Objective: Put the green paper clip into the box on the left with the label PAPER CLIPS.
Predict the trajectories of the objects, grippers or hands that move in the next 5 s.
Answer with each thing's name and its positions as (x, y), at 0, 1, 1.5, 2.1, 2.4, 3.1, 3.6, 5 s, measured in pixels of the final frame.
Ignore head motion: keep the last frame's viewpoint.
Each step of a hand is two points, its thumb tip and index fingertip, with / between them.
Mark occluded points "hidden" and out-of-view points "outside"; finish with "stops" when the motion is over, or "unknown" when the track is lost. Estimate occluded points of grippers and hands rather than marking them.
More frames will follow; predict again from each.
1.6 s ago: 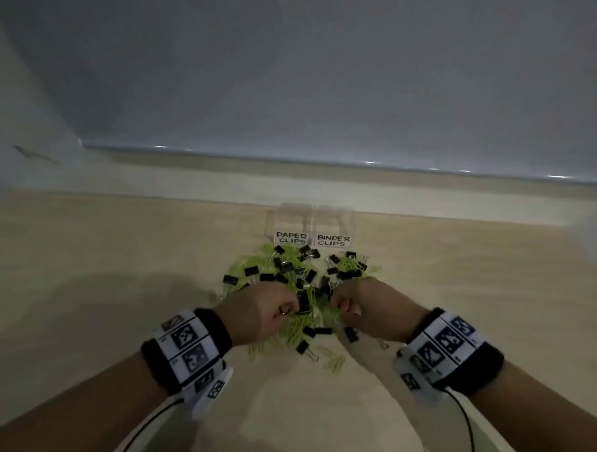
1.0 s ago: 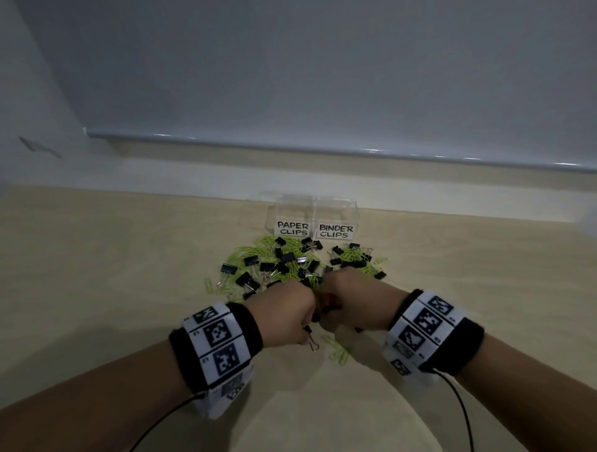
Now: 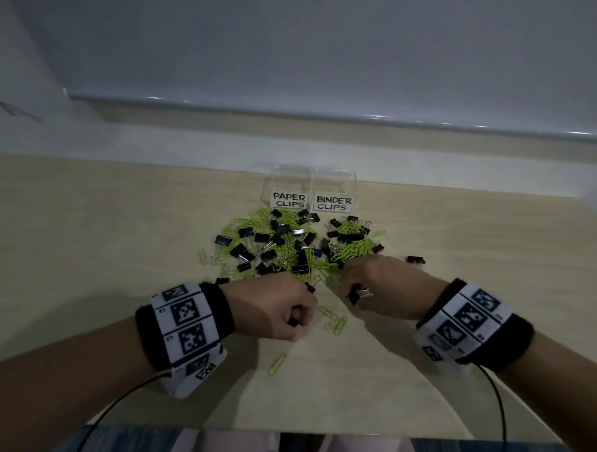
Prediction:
bunch of green paper clips: hidden hidden hidden (286, 273) (290, 275) (280, 195) (293, 184) hidden
left hand: (303, 332)/(305, 326) (310, 257)/(315, 254) (241, 226)/(251, 223) (273, 288)/(281, 263) (289, 292)/(292, 266) (278, 205)/(275, 196) (291, 181)/(289, 176) (275, 249)/(273, 238)
right hand: (357, 303)/(346, 301) (369, 278)/(361, 278) (403, 249)/(391, 248) (343, 277)/(338, 274) (308, 275)/(296, 263) (309, 175)/(309, 173) (311, 196)/(305, 193) (290, 234)/(289, 231)

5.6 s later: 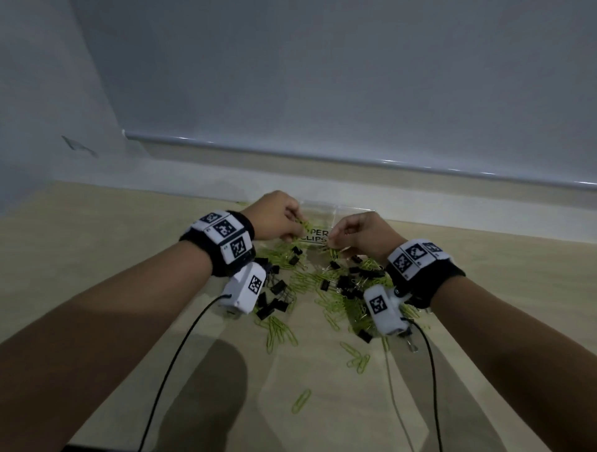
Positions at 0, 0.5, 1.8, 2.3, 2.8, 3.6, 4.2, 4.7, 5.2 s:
green paper clip: (334, 253) (328, 203) hidden hidden hidden hidden hidden hidden hidden
left hand: (305, 233)/(304, 224) (311, 195)/(309, 196) (275, 259)/(282, 258) (278, 279)/(273, 259) (290, 262)/(286, 257) (308, 223)/(305, 214) (310, 286)/(298, 274) (306, 271)/(304, 268) (326, 204)/(320, 200)
right hand: (330, 245)/(331, 241) (329, 200)/(331, 196) (313, 269)/(311, 267) (288, 282)/(289, 260) (308, 266)/(309, 263) (331, 232)/(324, 225) (316, 282)/(317, 271) (323, 257)/(328, 252) (334, 229)/(339, 227)

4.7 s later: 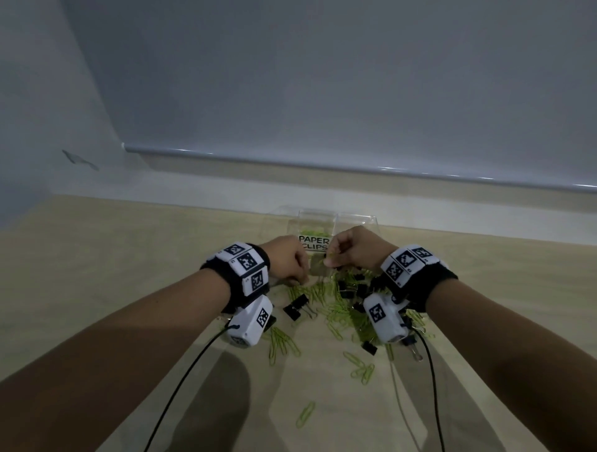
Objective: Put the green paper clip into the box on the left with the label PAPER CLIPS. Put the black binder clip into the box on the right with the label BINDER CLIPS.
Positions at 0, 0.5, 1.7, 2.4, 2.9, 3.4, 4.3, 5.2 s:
left hand: (307, 280)/(305, 278) (326, 212)/(320, 208) (313, 276)/(301, 271) (303, 296)/(301, 283) (311, 216)/(312, 211) (302, 220)/(301, 212) (251, 284)/(253, 277) (241, 305)/(248, 285)
right hand: (324, 265)/(330, 260) (335, 237)/(340, 235) (328, 274)/(315, 274) (331, 289)/(328, 284) (331, 208)/(334, 205) (325, 236)/(321, 235) (279, 286)/(276, 282) (270, 280)/(258, 277)

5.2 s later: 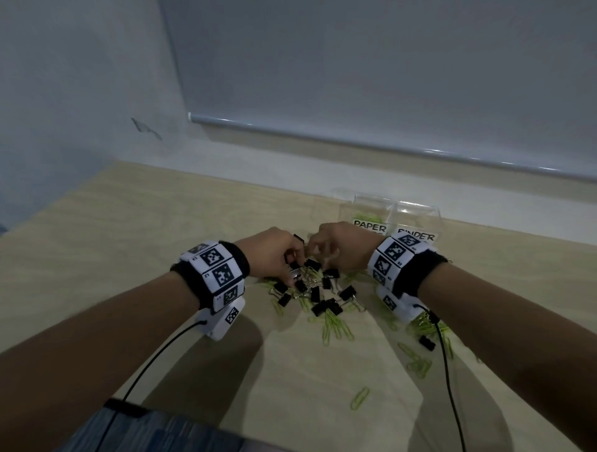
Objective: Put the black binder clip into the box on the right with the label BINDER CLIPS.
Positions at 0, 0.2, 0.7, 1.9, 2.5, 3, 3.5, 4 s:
black binder clip: (295, 267) (296, 271) (279, 218) hidden hidden hidden hidden hidden
black binder clip: hidden hidden (266, 271) (266, 271) (266, 225) hidden hidden hidden
black binder clip: hidden hidden hidden (335, 274) (340, 265) (342, 252) hidden hidden
left hand: (295, 283)/(301, 264) (296, 280)/(299, 267) (287, 227)/(284, 216) (266, 233)/(271, 238) (250, 239)/(263, 237) (277, 250)/(283, 243) (276, 274)/(273, 271) (284, 270)/(286, 265)
right hand: (325, 262)/(312, 257) (325, 263)/(315, 255) (340, 236)/(345, 225) (340, 279)/(325, 268) (344, 266)/(338, 263) (345, 250)/(331, 250) (341, 279)/(334, 283) (310, 251)/(309, 248)

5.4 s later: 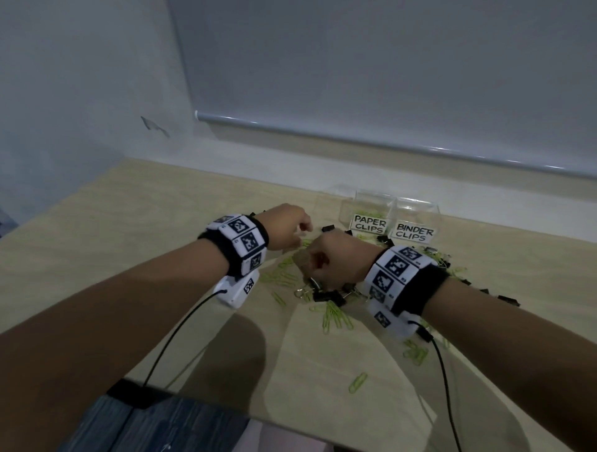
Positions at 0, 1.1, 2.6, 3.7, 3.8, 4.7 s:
left hand: (302, 240)/(309, 229) (311, 249)/(309, 250) (272, 304)/(269, 262) (343, 293)/(344, 289) (348, 289)/(351, 286) (385, 204)/(384, 198)
right hand: (317, 270)/(322, 273) (351, 256)/(349, 257) (292, 271)/(280, 260) (367, 291)/(366, 287) (373, 287)/(375, 283) (408, 224)/(402, 221)

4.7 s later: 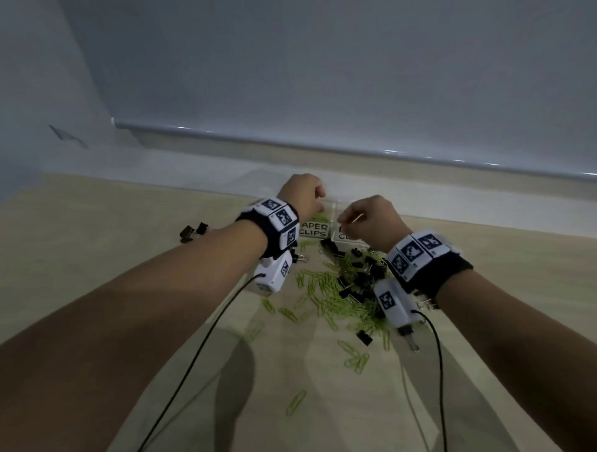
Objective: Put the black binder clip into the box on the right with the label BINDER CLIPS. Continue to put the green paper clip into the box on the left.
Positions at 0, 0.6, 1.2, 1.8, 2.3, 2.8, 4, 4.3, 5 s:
bunch of green paper clips: hidden hidden hidden hidden hidden hidden (306, 283) (308, 285) (312, 251)
bunch of green paper clips: hidden hidden hidden hidden hidden hidden (321, 291) (319, 288) (323, 188)
left hand: (324, 208)/(323, 201) (264, 261)/(266, 248) (269, 329)/(274, 270) (284, 312)/(291, 279) (313, 290)/(308, 282) (308, 257)/(305, 257) (308, 298)/(307, 268) (314, 300)/(309, 280) (307, 252)/(307, 251)
right hand: (346, 227)/(340, 224) (327, 264)/(308, 267) (331, 311)/(314, 270) (320, 299)/(315, 277) (321, 280)/(320, 275) (330, 225)/(336, 224) (326, 299)/(324, 282) (325, 289)/(323, 283) (318, 192)/(325, 188)

